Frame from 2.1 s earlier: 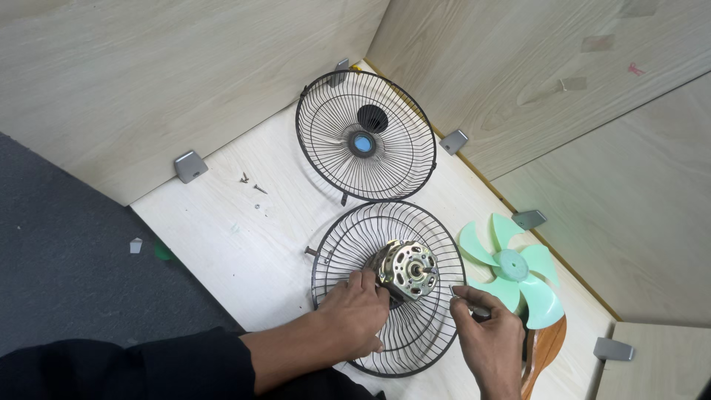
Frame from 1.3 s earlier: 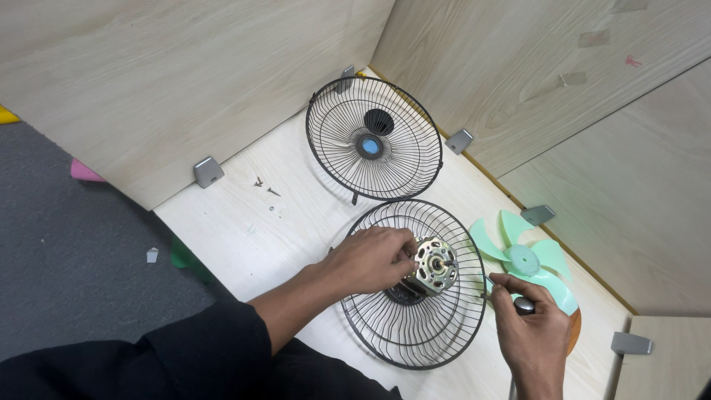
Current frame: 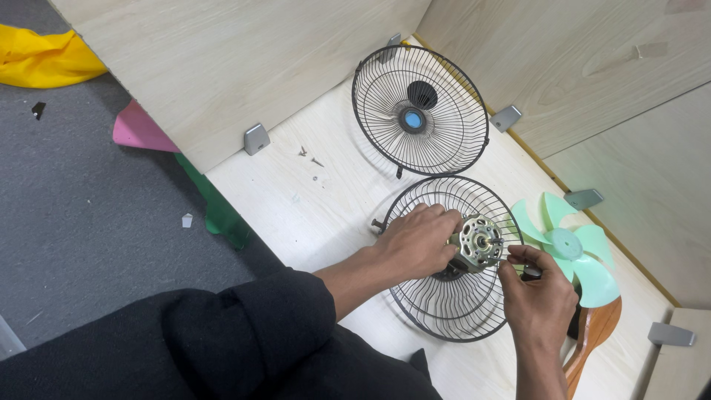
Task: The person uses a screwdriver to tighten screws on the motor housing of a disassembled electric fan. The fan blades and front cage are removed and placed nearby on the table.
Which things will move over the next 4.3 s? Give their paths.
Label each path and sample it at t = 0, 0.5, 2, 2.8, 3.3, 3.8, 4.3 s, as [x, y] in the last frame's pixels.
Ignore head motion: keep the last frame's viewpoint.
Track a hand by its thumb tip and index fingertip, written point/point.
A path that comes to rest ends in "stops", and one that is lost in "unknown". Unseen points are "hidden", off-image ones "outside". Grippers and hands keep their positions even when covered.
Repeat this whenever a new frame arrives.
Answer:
red and black screwdriver: [531, 274] [541, 287] [553, 315] [568, 309] [544, 313] [537, 319] [636, 279]
left hand: [450, 254]/[451, 231] [449, 249]/[450, 229] [471, 249]/[472, 237] stops
right hand: [505, 265]/[516, 252] [516, 261]/[528, 249] [591, 271]/[591, 270] [622, 313]/[626, 287] [571, 310]/[588, 296] [521, 316]/[528, 306] [645, 281]/[692, 271]

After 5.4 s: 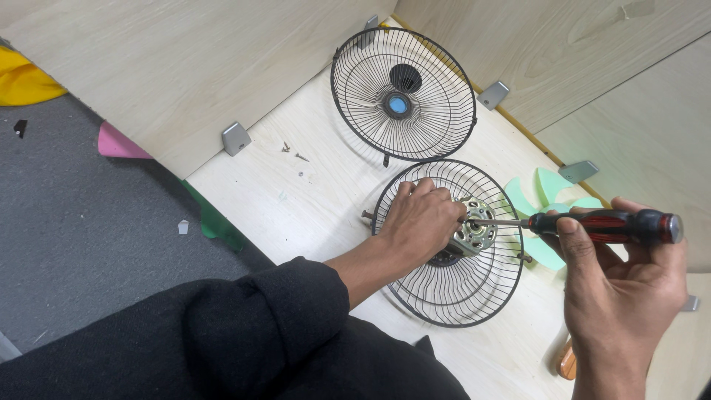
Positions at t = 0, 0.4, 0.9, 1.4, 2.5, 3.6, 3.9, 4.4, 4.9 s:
red and black screwdriver: [583, 226] [579, 220] [570, 202] [587, 223] [565, 202] [561, 208] [559, 210] [547, 210] [560, 212]
left hand: [456, 228]/[457, 217] [460, 232]/[460, 216] [459, 224]/[461, 215] [458, 224]/[460, 215] [461, 225]/[479, 208] [458, 218]/[463, 216] [454, 225]/[466, 216] [462, 226]/[459, 217] [459, 233]/[458, 224]
right hand: [572, 224]/[617, 205] [564, 215]/[612, 206] [571, 196]/[600, 181] [704, 230]/[592, 242] [651, 156]/[586, 195] [630, 164]/[582, 195] [633, 172]/[575, 202] [590, 168]/[552, 206] [645, 179]/[579, 218]

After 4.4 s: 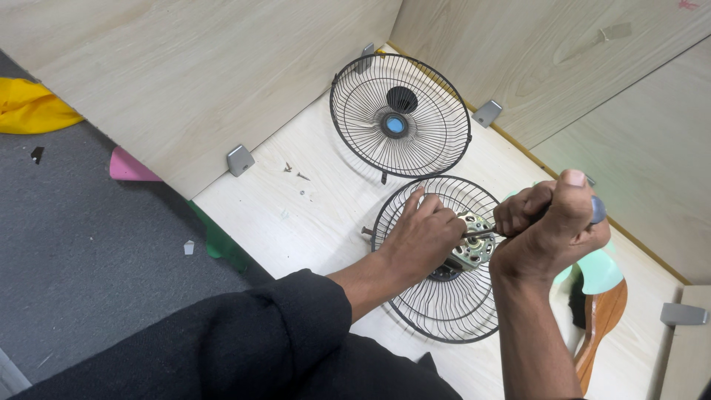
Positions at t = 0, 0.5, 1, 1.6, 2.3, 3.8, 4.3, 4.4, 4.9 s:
red and black screwdriver: [533, 221] [547, 223] [551, 224] [554, 207] [549, 211] [566, 219] [576, 229] [574, 230] [605, 248]
left hand: [459, 238]/[455, 230] [456, 245]/[455, 237] [462, 244]/[455, 232] [452, 243]/[459, 235] [462, 244]/[456, 232] [470, 249]/[462, 231] [461, 246]/[468, 236] [456, 243]/[468, 235] [462, 243]/[475, 239]
right hand: [570, 180]/[539, 217] [624, 190]/[566, 228] [595, 171]/[577, 192] [568, 157]/[560, 195] [628, 182]/[565, 197] [667, 196]/[575, 215] [692, 212]/[590, 238] [685, 218]/[588, 243] [685, 232]/[653, 263]

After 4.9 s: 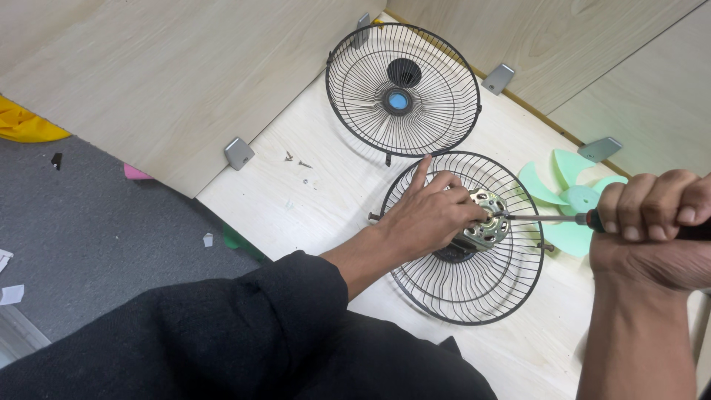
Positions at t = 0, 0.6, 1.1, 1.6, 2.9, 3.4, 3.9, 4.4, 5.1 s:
red and black screwdriver: [622, 221] [626, 227] [634, 230] [637, 234] [581, 209] [580, 207] [564, 197] [564, 182] [561, 189]
left hand: [467, 224]/[480, 219] [495, 223]/[495, 210] [473, 221]/[478, 209] [463, 225]/[463, 211] [465, 225]/[466, 210] [464, 222]/[467, 209] [467, 226]/[462, 213] stops
right hand: outside/[677, 235] outside/[683, 234] outside/[700, 244] outside/[702, 247] [708, 195]/[593, 219] [710, 192]/[594, 216] [680, 176]/[583, 186] [652, 155]/[616, 151] [667, 160]/[564, 192]

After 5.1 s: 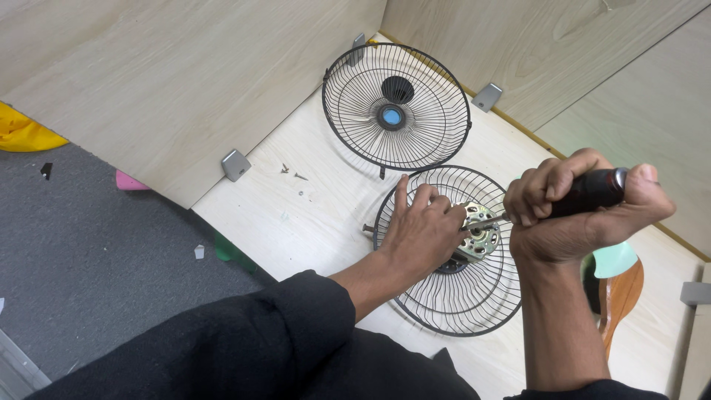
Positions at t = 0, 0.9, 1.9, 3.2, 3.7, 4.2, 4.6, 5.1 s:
red and black screwdriver: [553, 202] [560, 197] [562, 202] [559, 196] [561, 183] [554, 190] [566, 194] [566, 194]
right hand: [652, 177]/[556, 206] [678, 175]/[560, 204] [673, 193]/[565, 211] [661, 194]/[548, 208] [596, 162]/[573, 161] [623, 181]/[538, 196] [673, 196]/[554, 203] [653, 194]/[557, 199]

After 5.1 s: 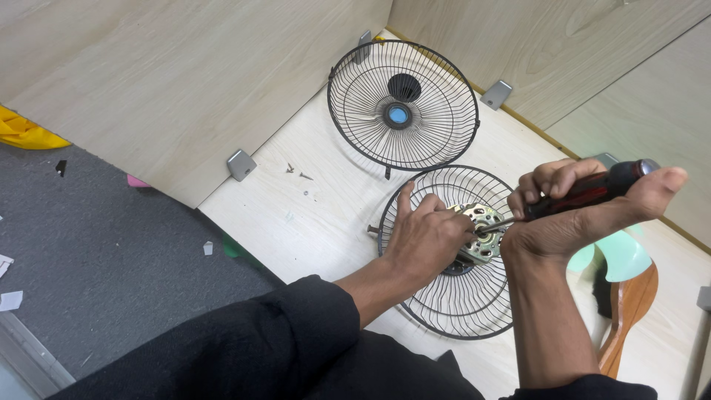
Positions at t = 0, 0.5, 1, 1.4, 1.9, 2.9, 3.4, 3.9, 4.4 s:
red and black screwdriver: [567, 199] [568, 184] [568, 194] [570, 188] [568, 196] [557, 194] [563, 193] [571, 205] [560, 205]
right hand: [655, 200]/[558, 204] [611, 170]/[578, 168] [664, 201]/[554, 201] [649, 180]/[581, 173] [672, 187]/[575, 195] [652, 170]/[580, 166] [603, 155]/[609, 157] [588, 174]/[584, 176] [655, 195]/[577, 187]

